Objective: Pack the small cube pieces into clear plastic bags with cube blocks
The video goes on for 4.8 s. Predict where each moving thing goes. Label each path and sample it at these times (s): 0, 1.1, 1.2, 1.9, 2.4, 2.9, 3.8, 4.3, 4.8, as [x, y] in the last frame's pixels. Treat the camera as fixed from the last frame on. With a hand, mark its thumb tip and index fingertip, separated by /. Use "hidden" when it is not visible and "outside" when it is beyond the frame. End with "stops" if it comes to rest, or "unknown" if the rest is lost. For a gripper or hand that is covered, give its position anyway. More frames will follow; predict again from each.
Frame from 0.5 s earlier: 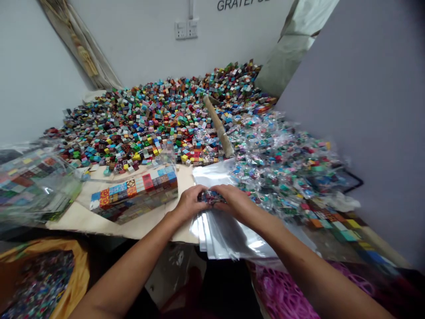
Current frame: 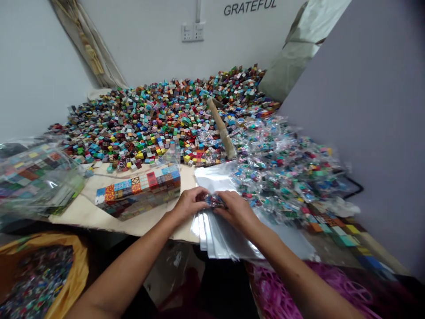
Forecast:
clear plastic bag with cube block slab: [139, 192] [139, 192] [139, 192] [143, 197] [140, 195] [137, 196] [143, 194] [154, 193] [151, 196]
bunch of small packets of colorful pieces: [213, 200] [194, 227] [185, 237] [106, 117] [86, 160] [129, 139] [123, 171] [100, 190] [92, 190]
left hand: [209, 206]/[211, 197] [207, 252]/[182, 207] [188, 261]/[166, 209] [91, 195]/[96, 175] [62, 192]/[63, 193] [52, 196]/[51, 200] [80, 200]/[73, 199] [105, 211]/[104, 183] [108, 202]/[103, 183]
right hand: [217, 207]/[214, 197] [187, 231]/[188, 208] [178, 246]/[179, 216] [86, 145]/[121, 117] [85, 166]/[90, 157] [131, 147]/[126, 141] [129, 175]/[120, 171] [108, 192]/[97, 188] [99, 194]/[90, 195]

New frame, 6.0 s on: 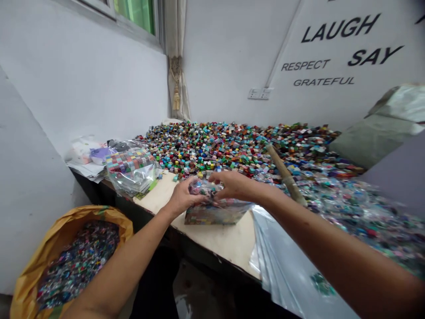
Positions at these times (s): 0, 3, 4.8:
right hand: [218, 197]/[209, 184] [333, 267]/[316, 253] [318, 243]/[308, 232]

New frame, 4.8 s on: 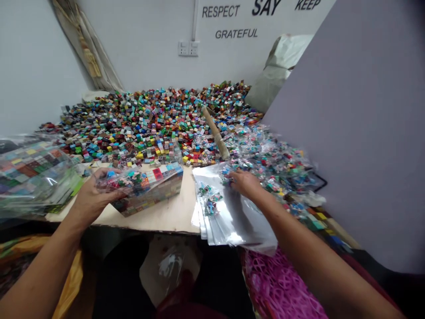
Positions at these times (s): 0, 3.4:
right hand: [235, 183]/[229, 177] [223, 205]/[211, 199]

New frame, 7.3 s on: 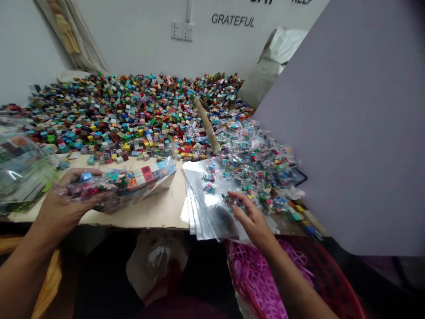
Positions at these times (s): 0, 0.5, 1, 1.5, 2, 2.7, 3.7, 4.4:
right hand: [232, 206]/[227, 195] [217, 221]/[209, 206] [219, 224]/[210, 217] [213, 204]/[207, 202] [221, 197]/[217, 194] [202, 201]/[198, 188] [205, 207]/[203, 193] [210, 209]/[204, 200]

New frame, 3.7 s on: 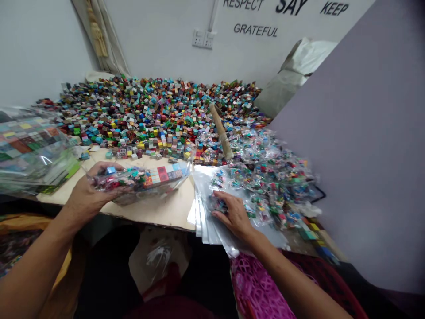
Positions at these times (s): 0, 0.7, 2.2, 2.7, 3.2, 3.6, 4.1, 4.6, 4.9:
clear plastic bag with cube block slab: [146, 183] [148, 181] [149, 180] [137, 178] [136, 180] [139, 181] [140, 183] [143, 181] [143, 180]
bunch of small packets of colorful pieces: [118, 180] [118, 178] [123, 177] [121, 176] [117, 170] [119, 173] [123, 174] [127, 175] [129, 171]
small packet of green and red pieces: [221, 205] [224, 203] [254, 167] [153, 172] [154, 171] [155, 170] [155, 169] [165, 164] [162, 166]
left hand: [130, 187]/[121, 170] [131, 186]/[120, 169] [130, 188]/[122, 172] [127, 188]/[123, 171] [124, 179]/[123, 165] [124, 172]/[124, 169] [121, 167]/[124, 168] [121, 168]/[123, 171] [126, 162]/[124, 156]
right hand: [213, 211]/[213, 196] [219, 213]/[213, 203] [253, 172]/[250, 162] [165, 169]/[162, 174] [153, 164]/[152, 162] [153, 161]/[151, 162] [150, 158]/[147, 162] [171, 166]/[166, 149] [168, 158]/[169, 153]

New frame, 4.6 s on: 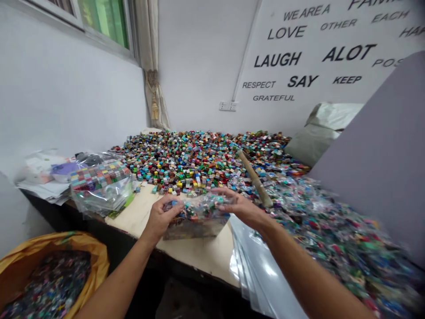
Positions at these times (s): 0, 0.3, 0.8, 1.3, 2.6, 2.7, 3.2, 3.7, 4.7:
bunch of small packets of colorful pieces: [186, 211] [188, 208] [195, 212] [190, 213] stops
left hand: [184, 205]/[182, 207] [189, 201]/[185, 196] [195, 197]/[193, 202] [193, 197]/[190, 197] [189, 196]/[189, 198] [189, 196]/[189, 198] [190, 196]/[189, 199] stops
right hand: [220, 209]/[213, 193] [217, 201]/[215, 197] [233, 197]/[230, 185] [207, 196]/[203, 198] [214, 204]/[200, 204] [214, 207]/[199, 202] [222, 198]/[220, 204] [221, 190]/[218, 197] [226, 199]/[228, 209]

